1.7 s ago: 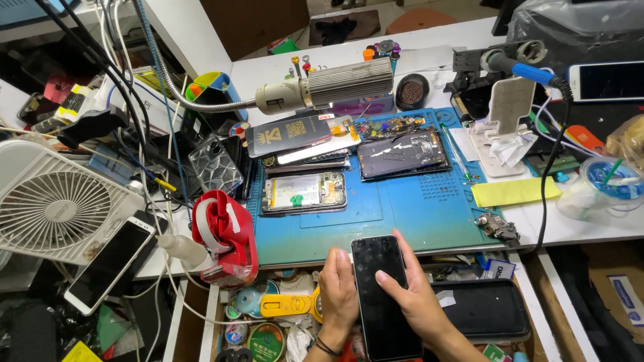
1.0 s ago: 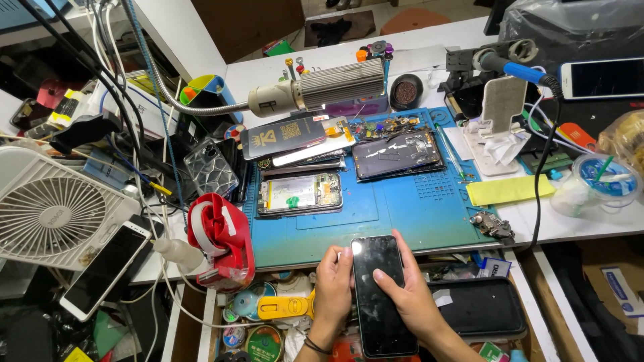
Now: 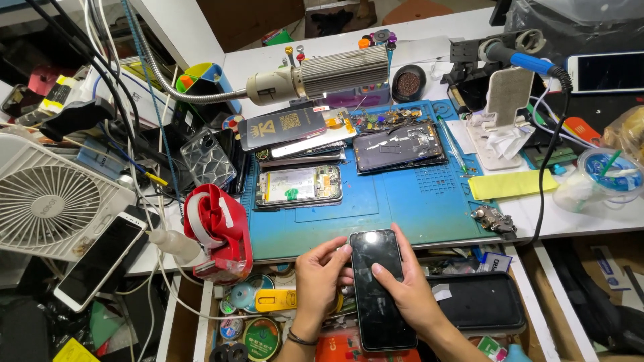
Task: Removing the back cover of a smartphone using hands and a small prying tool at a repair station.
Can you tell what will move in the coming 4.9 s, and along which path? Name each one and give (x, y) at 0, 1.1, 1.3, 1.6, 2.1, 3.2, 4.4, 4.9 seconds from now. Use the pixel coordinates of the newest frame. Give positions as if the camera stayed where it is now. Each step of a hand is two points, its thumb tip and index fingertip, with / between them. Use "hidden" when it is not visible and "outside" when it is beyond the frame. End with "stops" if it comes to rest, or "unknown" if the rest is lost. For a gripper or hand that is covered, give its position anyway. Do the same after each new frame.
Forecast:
mint-green and white smartphone: (382, 290) (380, 292) (380, 292) (380, 291) (381, 290) (384, 286) (419, 277) (431, 275)
left hand: (350, 248)/(349, 237) (346, 251)/(348, 237) (347, 250)/(349, 238) (344, 250)/(348, 237) (347, 249)/(350, 240) (301, 239)/(298, 226) (449, 353)/(436, 300) (459, 325)/(470, 314)
right hand: (374, 264)/(392, 223) (372, 267)/(390, 225) (372, 266)/(390, 224) (372, 265)/(391, 224) (373, 264)/(391, 223) (377, 260)/(399, 221) (413, 245)/(387, 222) (436, 240)/(396, 221)

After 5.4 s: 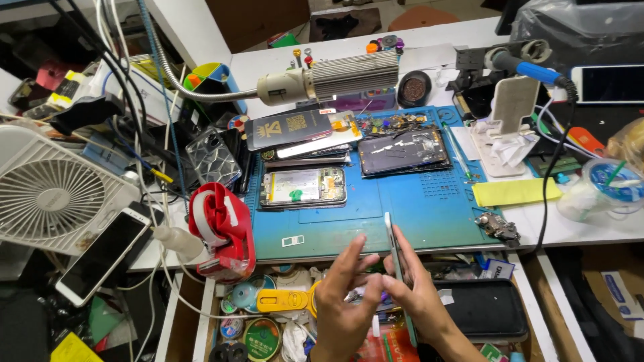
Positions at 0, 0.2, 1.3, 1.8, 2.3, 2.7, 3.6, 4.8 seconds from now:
mint-green and white smartphone: (399, 279) (385, 284) (382, 278) (378, 280) (381, 278) (383, 275) (389, 271) (403, 271)
left hand: (377, 277)/(360, 236) (361, 264)/(354, 234) (359, 263)/(355, 237) (347, 259)/(346, 228) (355, 262)/(350, 233) (362, 266)/(352, 229) (354, 270)/(357, 258) (368, 280)/(374, 272)
right hand: (385, 276)/(394, 226) (361, 289)/(382, 231) (366, 295)/(394, 227) (359, 296)/(387, 227) (364, 295)/(390, 227) (366, 293)/(392, 226) (374, 303)/(401, 231) (403, 302)/(408, 228)

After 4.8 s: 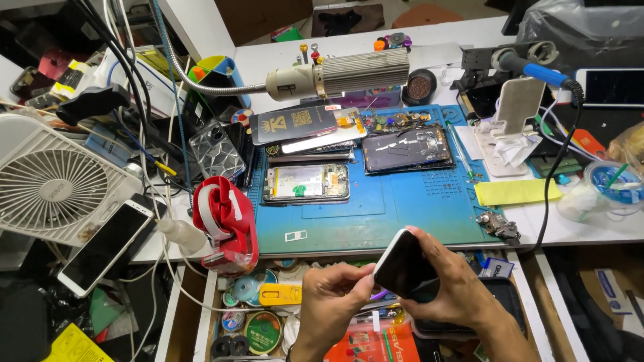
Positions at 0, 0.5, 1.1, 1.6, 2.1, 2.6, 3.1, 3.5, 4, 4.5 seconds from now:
mint-green and white smartphone: (406, 268) (392, 272) (385, 279) (387, 277) (408, 270) (417, 270) (445, 279) (447, 283) (454, 271) (421, 248)
left hand: (373, 277)/(378, 269) (360, 263)/(365, 243) (366, 261)/(363, 241) (370, 263)/(367, 240) (394, 287)/(397, 270) (408, 296)/(407, 257) (465, 349)/(450, 294) (467, 345)/(461, 312) (438, 318)/(442, 303) (408, 298)/(412, 265)
right hand: (405, 299)/(412, 226) (380, 296)/(392, 222) (371, 295)/(388, 229) (384, 270)/(398, 223) (407, 253)/(419, 214) (422, 243)/(422, 213) (444, 237)/(403, 225) (456, 246)/(398, 232) (460, 240)/(440, 215) (420, 249)/(429, 208)

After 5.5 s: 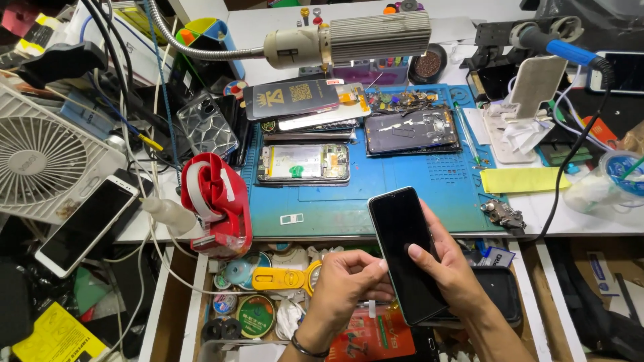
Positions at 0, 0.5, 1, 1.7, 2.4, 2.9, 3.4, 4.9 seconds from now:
mint-green and white smartphone: (408, 255) (421, 238) (428, 235) (444, 210) (459, 225) (458, 240) (417, 249) (371, 238)
left hand: (389, 262)/(391, 272) (404, 277)/(402, 284) (403, 270)/(418, 279) (288, 245)/(301, 238) (331, 296)/(335, 286) (411, 284)/(418, 273) (455, 324)/(417, 253) (368, 262)/(358, 228)
right hand: (411, 247)/(416, 198) (426, 231)/(439, 187) (436, 226)/(440, 188) (439, 236)/(444, 194) (496, 240)/(418, 202) (492, 237)/(412, 215) (422, 255)/(416, 198) (391, 261)/(389, 231)

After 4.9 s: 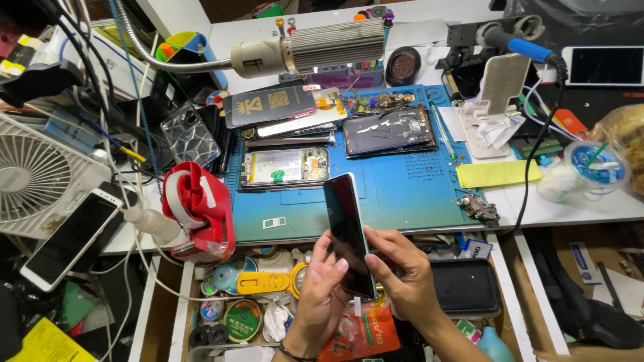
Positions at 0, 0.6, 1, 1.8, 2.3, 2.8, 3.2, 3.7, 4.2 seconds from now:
mint-green and white smartphone: (349, 236) (359, 227) (433, 199) (366, 245) (422, 206) (414, 210) (416, 208) (417, 221) (418, 224)
left hand: (346, 260)/(338, 228) (345, 263)/(329, 223) (329, 263)/(327, 254) (343, 259)/(345, 249) (284, 267)/(304, 247) (306, 284)/(312, 277) outside outside outside
right hand: (368, 258)/(366, 228) (363, 253)/(380, 202) (435, 212)/(430, 193) (366, 256)/(362, 234) (421, 214)/(425, 185) (414, 214)/(419, 194) (417, 212)/(419, 195) (426, 209)/(411, 213) (426, 210)/(408, 217)

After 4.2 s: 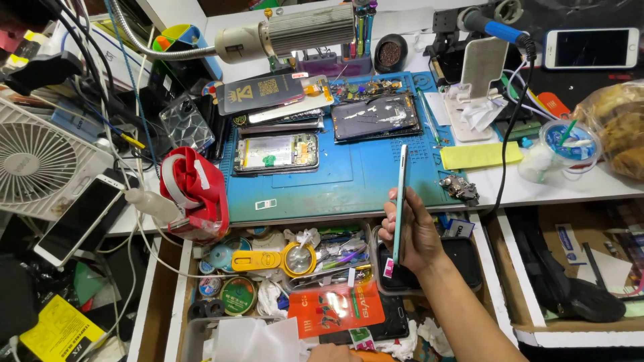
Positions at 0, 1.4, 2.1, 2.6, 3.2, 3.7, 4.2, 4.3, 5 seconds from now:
mint-green and white smartphone: (401, 204) (374, 244) (372, 243) (369, 258) (378, 247) (377, 249) (387, 240) (388, 240) (399, 233)
black-handled prying tool: hidden (283, 229) (285, 225) (273, 249) (305, 257) (307, 253) (312, 255) (311, 258) (328, 264)
left hand: outside (272, 215)/(297, 225) (315, 220)/(318, 204) (328, 239)/(310, 250) (352, 242)/(343, 230) (353, 243)/(344, 228) (352, 238)/(351, 225) (351, 238)/(350, 225) (356, 240)/(355, 226)
right hand: (407, 191)/(392, 198) (384, 215)/(368, 217) (381, 213)/(367, 214) (380, 225)/(364, 227) (386, 224)/(369, 224) (382, 227)/(367, 228) (384, 223)/(378, 219) (383, 223)/(380, 218) (385, 225)/(383, 218)

